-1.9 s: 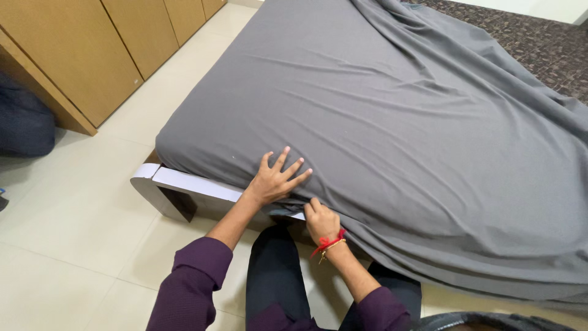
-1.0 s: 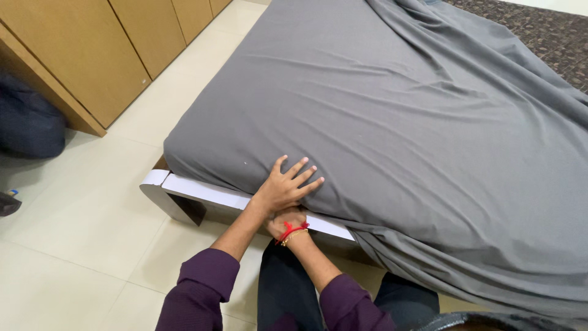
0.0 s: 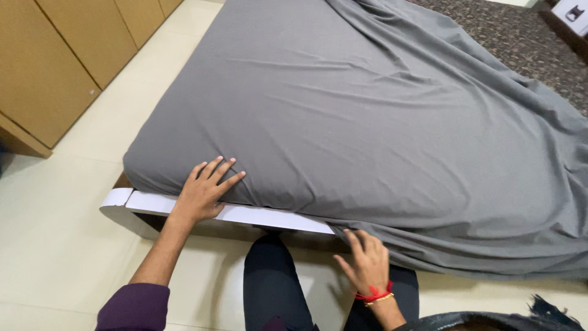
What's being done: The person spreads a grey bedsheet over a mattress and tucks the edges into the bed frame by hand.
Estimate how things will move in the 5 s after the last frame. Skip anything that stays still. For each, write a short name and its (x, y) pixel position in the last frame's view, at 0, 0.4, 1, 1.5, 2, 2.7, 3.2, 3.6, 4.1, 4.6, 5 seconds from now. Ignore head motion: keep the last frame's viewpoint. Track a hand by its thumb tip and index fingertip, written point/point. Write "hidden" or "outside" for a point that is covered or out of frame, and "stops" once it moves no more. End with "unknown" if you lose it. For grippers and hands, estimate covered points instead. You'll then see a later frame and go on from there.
grey bedsheet: (367, 120) (369, 119) (375, 122) (370, 119) (367, 117) (367, 116) (372, 116) (360, 110) (348, 109) (335, 106) (334, 101)
left hand: (226, 204)/(243, 172) (318, 210)/(338, 181) (338, 197)/(355, 186) (332, 196)/(354, 185) (337, 193)/(352, 184) (339, 199)/(359, 188) (288, 180)/(280, 151) (154, 172)/(127, 171) (149, 183)/(142, 186) (138, 183)/(133, 177) (139, 166)/(141, 170)
right hand: (337, 256)/(349, 229) (388, 236)/(392, 234) (355, 236)/(378, 220) (385, 245)/(387, 233) (359, 230)/(377, 219) (327, 226)/(343, 225) (368, 187)/(375, 161) (353, 193)/(364, 160) (268, 208)/(257, 160) (257, 208)/(249, 159) (256, 203)/(246, 159)

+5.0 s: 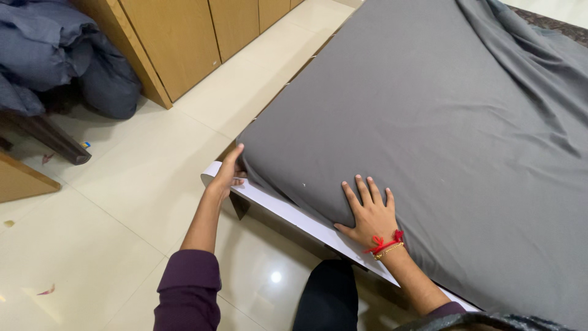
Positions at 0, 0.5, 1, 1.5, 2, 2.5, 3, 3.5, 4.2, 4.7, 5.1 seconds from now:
grey bedsheet: (469, 152) (468, 156) (472, 157) (495, 172) (503, 171) (506, 180) (511, 186) (522, 191) (525, 186) (510, 180) (509, 170)
left hand: (243, 149)/(240, 151) (244, 157)/(228, 152) (268, 159)/(265, 160) (278, 173)/(240, 148) (315, 189)/(337, 182) (360, 194)/(355, 161) (426, 241)/(429, 211) (502, 259)/(495, 220) outside/(583, 265) (428, 174)/(421, 141) (459, 174)/(463, 153)
right hand: (338, 227)/(344, 180) (336, 225)/(344, 180) (336, 224)/(347, 181) (336, 231)/(340, 190) (345, 224)/(347, 189) (471, 253)/(502, 238) (521, 275)/(549, 257) outside outside outside (481, 186)/(498, 170)

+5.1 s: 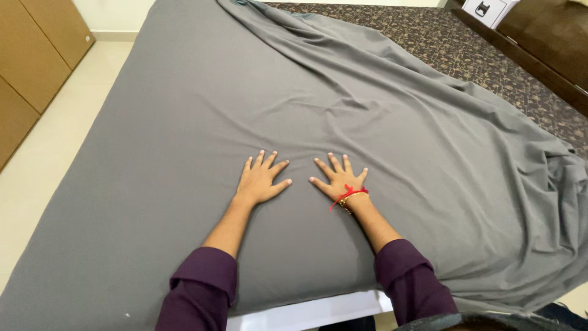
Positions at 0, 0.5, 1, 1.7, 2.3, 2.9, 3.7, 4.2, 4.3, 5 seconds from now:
grey bedsheet: (322, 156) (308, 147) (296, 143) (312, 154) (320, 145) (347, 150) (366, 158) (353, 157) (360, 155) (364, 149)
left hand: (290, 182)/(285, 159) (286, 177)/(271, 153) (285, 175)/(268, 151) (289, 181)/(273, 154) (301, 183)/(282, 153) (462, 211)/(438, 174) (463, 212)/(446, 178) (467, 212)/(448, 177) stops
right hand: (310, 182)/(316, 159) (302, 148)/(310, 131) (307, 122)/(319, 106) (448, 220)/(449, 193) (437, 205)/(454, 186) (471, 202)/(475, 178) (561, 155)/(550, 153) (546, 163)/(552, 149) (553, 154)/(553, 137) (494, 184)/(494, 169)

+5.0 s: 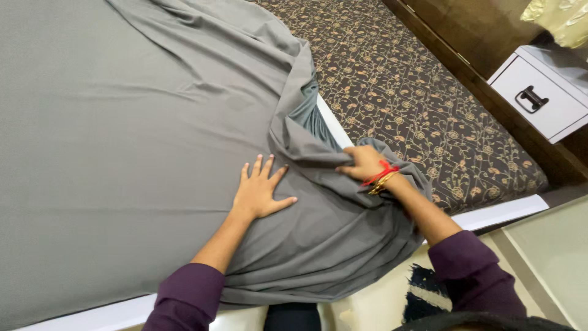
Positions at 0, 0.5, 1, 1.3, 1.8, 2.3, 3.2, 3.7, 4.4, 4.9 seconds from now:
grey bedsheet: (179, 143) (240, 158) (254, 162) (265, 153) (272, 151) (294, 139) (355, 134) (378, 142) (373, 142) (368, 139)
left hand: (296, 201)/(285, 164) (293, 202)/(284, 167) (331, 195)/(311, 167) (328, 195)/(309, 167) (388, 168)/(374, 150) (467, 155)/(466, 132) (450, 143)/(455, 138) (498, 119)/(504, 115) (491, 132)/(493, 123) (496, 115)/(494, 106)
right hand: (338, 169)/(344, 153) (463, 136)/(447, 141) (482, 158)/(485, 150) (489, 159)/(490, 154) (481, 173)/(485, 156) (489, 169)/(491, 162) (522, 173)/(521, 165) (538, 184)/(525, 169) (528, 188)/(503, 181) (519, 179)/(487, 171)

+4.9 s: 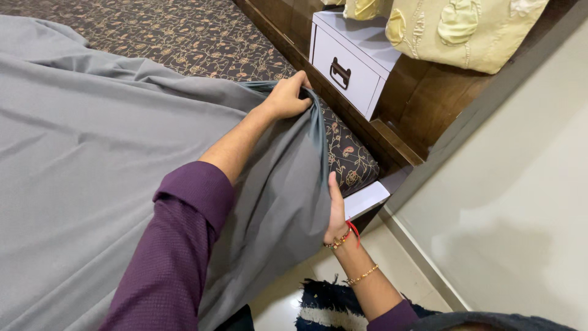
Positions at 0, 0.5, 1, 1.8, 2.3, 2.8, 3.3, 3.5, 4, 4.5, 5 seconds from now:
grey bedsheet: (115, 170) (103, 169) (138, 169) (144, 167) (150, 166) (146, 163) (148, 164) (151, 160) (153, 156) (155, 150) (166, 152)
left hand: (310, 100)/(306, 89) (301, 85)/(297, 78) (308, 116)/(314, 109) (345, 110)/(346, 106) (343, 98)/(342, 87) (330, 97)/(329, 86) (334, 94)/(333, 83) (335, 105)/(334, 98) (326, 106)/(328, 101) (326, 111)/(327, 106) (331, 110)/(333, 103)
right hand: (334, 175)/(300, 173) (306, 177)/(283, 175) (401, 182)/(406, 175) (372, 192)/(382, 185) (356, 193)/(337, 186) (327, 192)/(324, 179) (336, 195)/(341, 189) (354, 192)/(349, 187) (352, 197)/(352, 196) (368, 199)/(363, 190) (368, 192)/(376, 178)

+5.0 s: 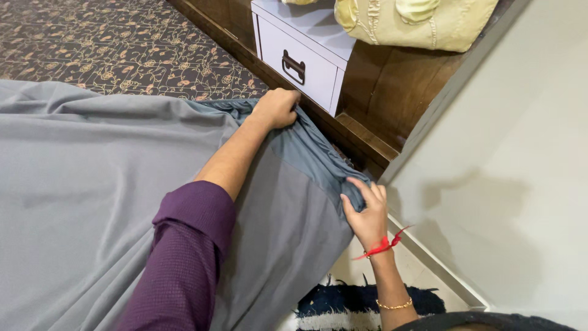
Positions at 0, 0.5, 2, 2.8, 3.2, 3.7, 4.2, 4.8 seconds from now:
grey bedsheet: (101, 198) (102, 198) (113, 193) (107, 192) (91, 197) (42, 200) (77, 192) outside
left hand: (291, 110)/(292, 102) (292, 121)/(291, 116) (315, 130)/(307, 131) (315, 125)/(301, 120) (300, 122)/(299, 111) (223, 124)/(224, 119) (229, 103)/(231, 93) (106, 235)/(71, 222)
right hand: (345, 195)/(351, 179) (353, 185)/(354, 168) (335, 200)/(344, 194) (299, 158)/(319, 134) (287, 147)/(319, 145) (285, 133)/(311, 131) (293, 133)/(308, 125) (304, 132)/(303, 120)

